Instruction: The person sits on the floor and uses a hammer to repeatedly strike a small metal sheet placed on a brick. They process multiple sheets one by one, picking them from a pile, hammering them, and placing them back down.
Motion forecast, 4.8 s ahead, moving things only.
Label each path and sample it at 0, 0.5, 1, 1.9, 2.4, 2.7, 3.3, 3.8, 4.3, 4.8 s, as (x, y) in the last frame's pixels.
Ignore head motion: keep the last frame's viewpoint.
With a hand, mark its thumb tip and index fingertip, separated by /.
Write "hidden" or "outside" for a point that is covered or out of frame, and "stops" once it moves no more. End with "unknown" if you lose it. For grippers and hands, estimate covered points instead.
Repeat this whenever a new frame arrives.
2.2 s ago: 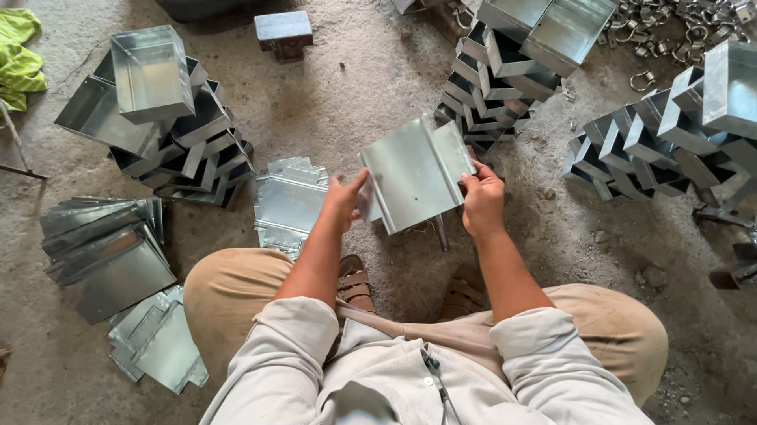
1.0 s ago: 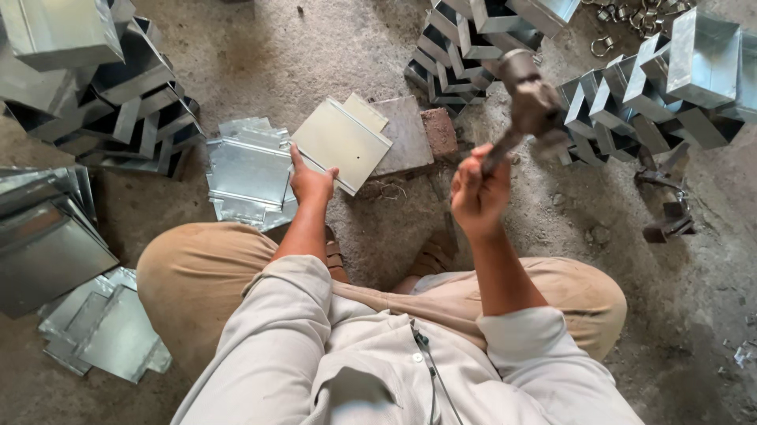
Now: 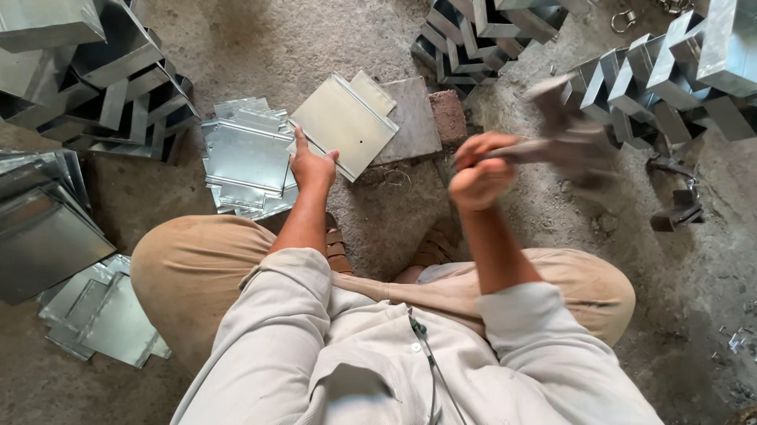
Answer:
notched metal sheet with a small hole: (343, 126) (342, 125) (344, 125) (345, 124) (352, 131) (349, 130) (353, 136) stops
metal hammer: (542, 150) (576, 119) (517, 99) (443, 136) (493, 152) (452, 108) (483, 106) (441, 110) (431, 117) (414, 136)
right hand: (480, 167)/(473, 155) (513, 153)/(490, 143) (469, 149)/(460, 154) (443, 155)/(438, 163) (470, 171)/(459, 164) (460, 146)/(449, 155) (471, 145)/(458, 154) (446, 141)/(437, 158) (439, 144)/(441, 162) (424, 150)/(429, 166)

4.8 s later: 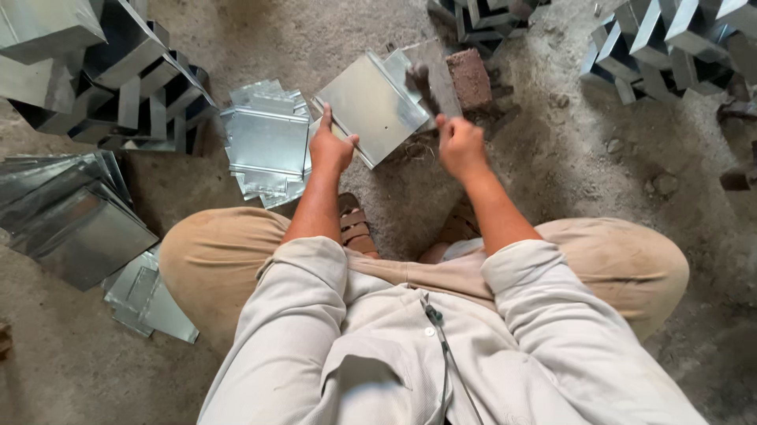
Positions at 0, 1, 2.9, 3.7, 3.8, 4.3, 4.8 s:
metal hammer: (429, 98) (494, 106) (443, 91) (483, 42) (610, 38) (515, 30) (462, 58)
left hand: (357, 138)/(324, 101) (358, 136)/(327, 98) (362, 137)/(340, 96) (359, 140)/(346, 103) stops
right hand: (441, 112)/(448, 129) (471, 133)/(467, 125) (437, 113)/(444, 120) (478, 86)/(476, 105) (548, 90)/(530, 82) (499, 80)/(488, 79) (455, 96)/(471, 110)

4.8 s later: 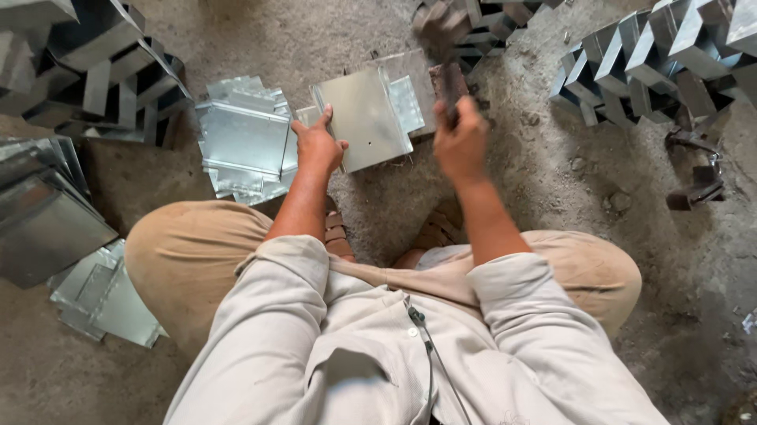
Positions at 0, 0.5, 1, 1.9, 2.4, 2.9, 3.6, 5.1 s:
metal hammer: (446, 68) (420, 108) (440, 103) (483, 58) (433, 61) (410, 95) (416, 77) (447, 110)
left hand: (346, 144)/(329, 105) (345, 149)/(332, 109) (345, 148)/(332, 108) (345, 146)/(335, 105) (341, 147)/(333, 105) (342, 148)/(333, 106) (341, 147)/(335, 106) (320, 122)/(285, 106)
right hand: (438, 105)/(452, 120) (424, 128)/(434, 130) (426, 121)/(435, 111) (467, 95)/(465, 95) (438, 111)/(447, 103) (424, 129)/(434, 114) (427, 114)/(437, 106) (436, 145)/(444, 150)

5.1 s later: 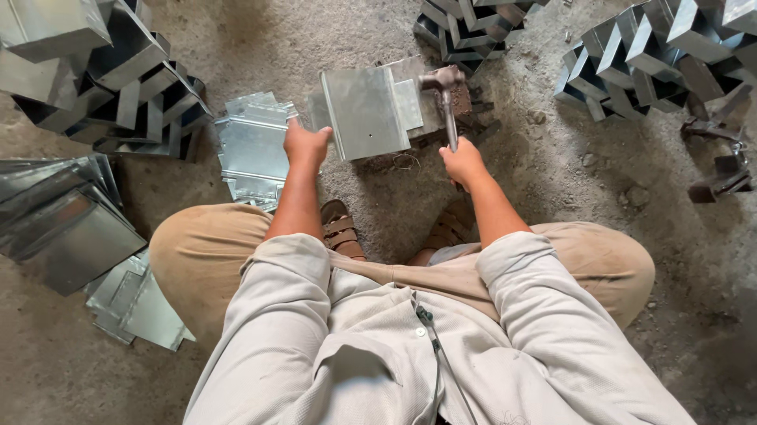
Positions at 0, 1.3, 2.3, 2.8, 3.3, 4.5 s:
metal hammer: (450, 113) (520, 79) (524, 118) (523, 108) (521, 84) (562, 127)
left hand: (328, 130)/(295, 117) (328, 128)/(301, 128) (334, 133)/(294, 131) (332, 136)/(288, 127) (332, 135)/(288, 118) (341, 139)/(319, 108)
right hand: (441, 148)/(449, 152) (487, 97)/(490, 108) (479, 118)/(480, 122) (470, 116)/(473, 122) (477, 111)/(481, 114) (493, 118)/(503, 118)

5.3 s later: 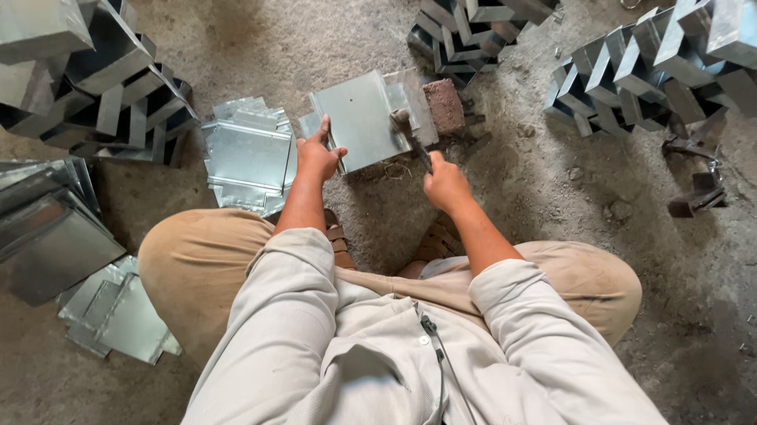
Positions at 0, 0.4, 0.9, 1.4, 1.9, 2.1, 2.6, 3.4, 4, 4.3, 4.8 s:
metal hammer: (416, 144) (571, 161) (574, 112) (493, 85) (437, 88) (534, 122) (507, 94) (413, 119) (400, 114) (438, 79) (398, 102)
right hand: (426, 169)/(428, 154) (507, 136)/(514, 146) (510, 123)/(514, 124) (471, 124)/(472, 123) (441, 128)/(448, 119) (481, 124)/(486, 125) (463, 120)/(468, 122) (419, 157)/(427, 143) (416, 151)/(425, 133) (427, 120)/(440, 112) (410, 151)/(419, 133)

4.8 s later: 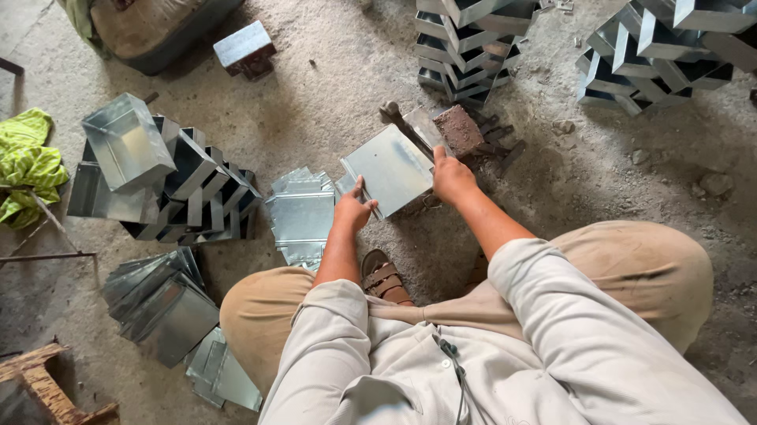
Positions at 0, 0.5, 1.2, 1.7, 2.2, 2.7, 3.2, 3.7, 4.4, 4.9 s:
notched metal sheet with a small hole: (389, 170) (341, 172) (384, 159) (387, 161) (389, 155) (398, 151) (385, 149) (380, 150) (379, 165) (389, 157)
metal hammer: (412, 135) (445, 145) (516, 113) (522, 138) (493, 140) (495, 133) (486, 130) (487, 131) (481, 122) (487, 90)
left hand: (375, 204)/(359, 175) (314, 185)/(301, 184) (417, 187)/(418, 175) (353, 159)/(316, 162) (365, 163)/(369, 172) (372, 159)/(377, 166) (361, 160)/(367, 169) (357, 162)/(360, 171) (378, 191)/(373, 212) (411, 205)/(388, 205)
right hand: (436, 173)/(441, 154) (455, 181)/(463, 168) (490, 132)/(488, 135) (505, 135)/(503, 132) (485, 124)/(487, 117) (482, 123)/(484, 117) (470, 130)/(474, 122) (470, 133)/(474, 127) (460, 137)/(458, 126) (458, 98)/(457, 100)

